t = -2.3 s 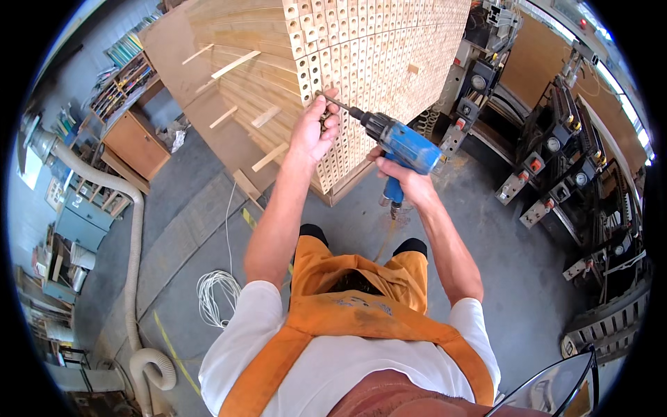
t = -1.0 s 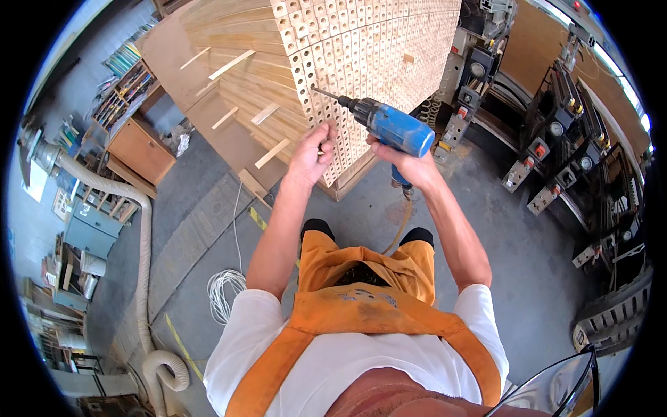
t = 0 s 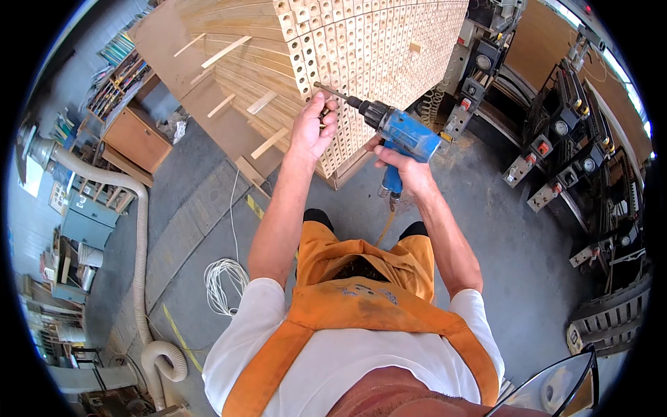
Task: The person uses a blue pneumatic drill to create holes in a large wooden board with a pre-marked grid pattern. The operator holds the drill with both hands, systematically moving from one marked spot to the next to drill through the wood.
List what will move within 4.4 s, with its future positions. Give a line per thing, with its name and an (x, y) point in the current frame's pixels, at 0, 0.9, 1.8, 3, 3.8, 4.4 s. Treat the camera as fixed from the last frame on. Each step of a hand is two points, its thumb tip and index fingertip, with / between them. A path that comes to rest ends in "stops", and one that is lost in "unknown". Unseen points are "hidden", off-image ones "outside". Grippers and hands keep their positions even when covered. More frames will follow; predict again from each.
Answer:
blue pneumatic drill: (402, 133) (415, 158) (402, 148) (393, 138) (417, 159) (405, 144)
handful of small dark metal inserts: (323, 118) (316, 164) (321, 124) (333, 167) (332, 120) (330, 120)
left hand: (321, 95)/(334, 92) (317, 142)/(331, 143) (318, 100)/(330, 96) (342, 145)/(350, 143) (333, 97)/(341, 106) (330, 100)/(331, 96)
right hand: (378, 149)/(377, 137) (392, 176)/(390, 160) (378, 161)/(376, 150) (372, 155)/(371, 144) (395, 172)/(392, 159) (382, 157)/(379, 145)

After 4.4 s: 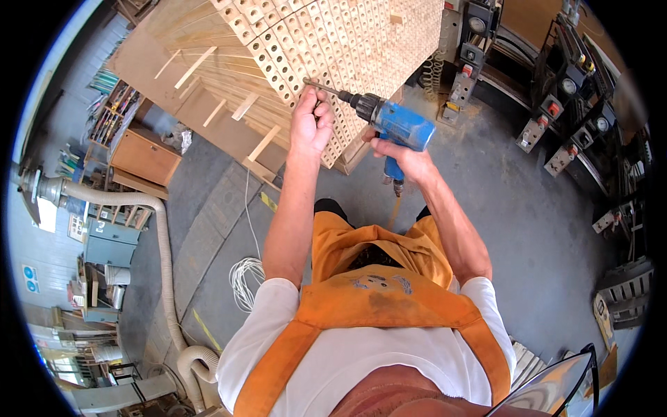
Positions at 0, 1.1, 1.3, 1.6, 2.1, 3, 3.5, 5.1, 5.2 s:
blue pneumatic drill: (399, 125) (390, 117) (408, 133) (429, 140) (406, 125) (398, 109) (431, 159) (405, 105) (405, 105)
handful of small dark metal inserts: (317, 112) (325, 152) (307, 129) (324, 124) (321, 104) (349, 171) (332, 138) (357, 196) (357, 194)
left hand: (314, 91)/(314, 87) (330, 129)/(339, 122) (306, 102)/(317, 102) (329, 101)/(338, 109) (317, 79)/(327, 73) (357, 152)/(366, 153) (332, 116)/(343, 121) (365, 177)/(372, 178) (364, 176)/(371, 177)
right hand: (376, 143)/(372, 130) (370, 137)/(368, 125) (388, 153)/(383, 136) (410, 159)/(404, 144) (382, 138)/(380, 128) (375, 129)/(373, 118) (411, 175)/(406, 164) (381, 121)/(379, 111) (382, 121)/(380, 112)

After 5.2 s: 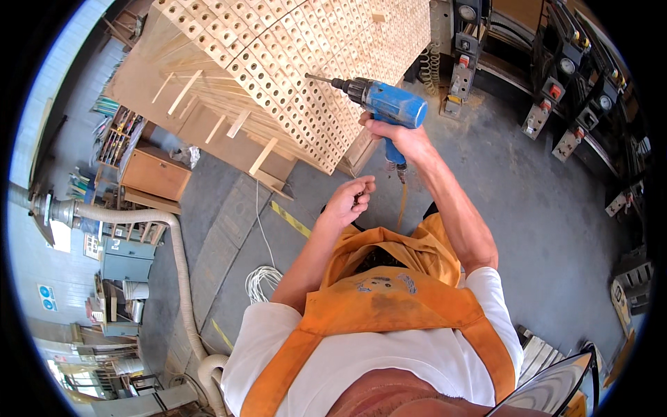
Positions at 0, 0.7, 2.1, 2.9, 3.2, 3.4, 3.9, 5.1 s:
blue pneumatic drill: (391, 104) (425, 151) (393, 115) (411, 132) (406, 137) (389, 129) (382, 125) (392, 114)
handful of small dark metal inserts: (357, 198) (330, 134) hidden (300, 115) (300, 114) (300, 113) hidden hidden
left hand: (362, 180)/(370, 179) (328, 109)/(339, 114) (314, 147)/(326, 151) (296, 94)/(308, 100) (306, 87)/(318, 92) (299, 89)/(309, 87) (310, 127)/(318, 139) (304, 137)/(313, 139)
right hand: (369, 124)/(366, 114) (405, 168)/(400, 153) (362, 128)/(361, 119) (384, 146)/(380, 139) (377, 149)/(375, 139) (360, 140)/(359, 131) (354, 140)/(352, 130) (363, 127)/(361, 118)

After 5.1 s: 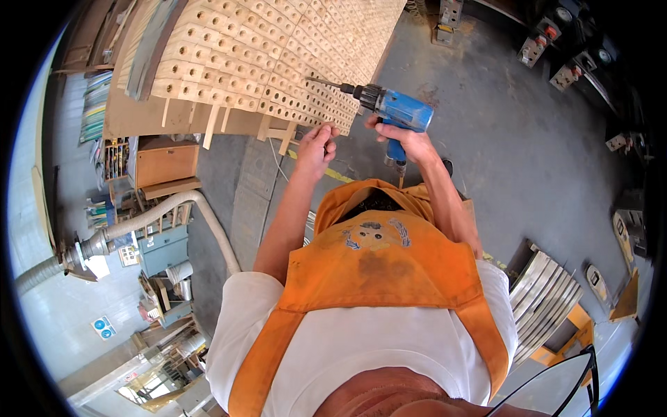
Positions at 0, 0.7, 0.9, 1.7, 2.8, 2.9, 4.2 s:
blue pneumatic drill: (400, 109) (420, 127) (416, 132) (394, 125) (413, 133) (417, 132) (388, 121)
left hand: (327, 127)/(334, 125) (314, 101)/(325, 103) (317, 98)/(326, 99) (313, 103)/(321, 101) (309, 109)/(317, 108) (313, 107)/(322, 108) (342, 156)/(350, 149)
right hand: (378, 125)/(375, 114) (401, 146)/(394, 133) (394, 149)/(389, 137) (373, 142)/(369, 131) (395, 153)/(389, 141) (398, 152)/(392, 139) (368, 139)/(364, 128)

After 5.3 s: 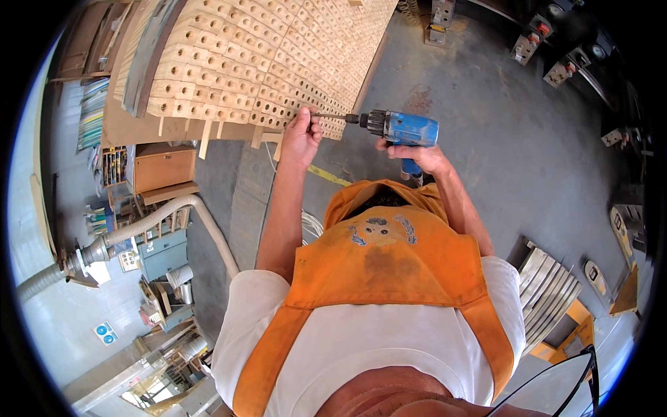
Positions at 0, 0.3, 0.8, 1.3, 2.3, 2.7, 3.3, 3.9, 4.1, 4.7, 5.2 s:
blue pneumatic drill: (407, 129) (407, 129) (386, 119) (381, 118) (406, 117) (389, 111) (387, 107) (413, 115) (411, 114) (406, 121) (396, 106)
handful of small dark metal inserts: (311, 127) (309, 122) (305, 113) hidden hidden hidden hidden hidden hidden (312, 99) (308, 96)
left hand: (304, 110)/(313, 110) (307, 104)/(316, 106) (300, 101)/(309, 94) (317, 124)/(329, 127) (306, 89)/(316, 89) (314, 99)/(324, 96) (322, 115)/(331, 114) (302, 95)/(313, 94) (304, 88)/(314, 91) (301, 79)/(315, 80) (294, 80)/(305, 71)
right hand: (391, 150)/(385, 137) (389, 149)/(383, 136) (364, 137)/(360, 127) (361, 135)/(358, 125) (384, 133)/(380, 122) (368, 128)/(365, 118) (367, 126)/(362, 116) (391, 134)/(385, 122) (390, 133)/(385, 121) (380, 136)/(377, 122) (371, 123)/(366, 113)

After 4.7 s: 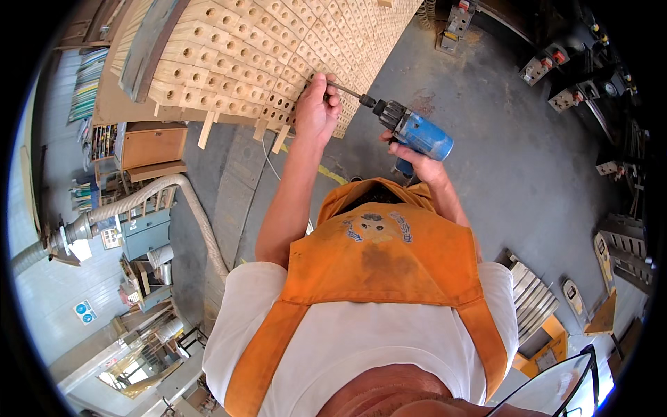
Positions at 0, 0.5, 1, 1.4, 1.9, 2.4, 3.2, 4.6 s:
blue pneumatic drill: (420, 134) (412, 118) (405, 119) (402, 116) (420, 135) (408, 138) (404, 126) (433, 144)
left hand: (318, 75)/(332, 77) (310, 75)/(322, 67) (322, 108)/(329, 101) (324, 116)/(335, 120) (308, 97)/(321, 97) (307, 89)/(319, 84) (371, 199)/(373, 194) (356, 182)/(363, 188)
right hand: (392, 146)/(390, 132) (384, 132)/(381, 121) (380, 137)/(377, 124) (378, 133)/(375, 120) (396, 152)/(393, 136) (381, 152)/(379, 136) (381, 140)/(378, 126) (410, 155)/(410, 142)

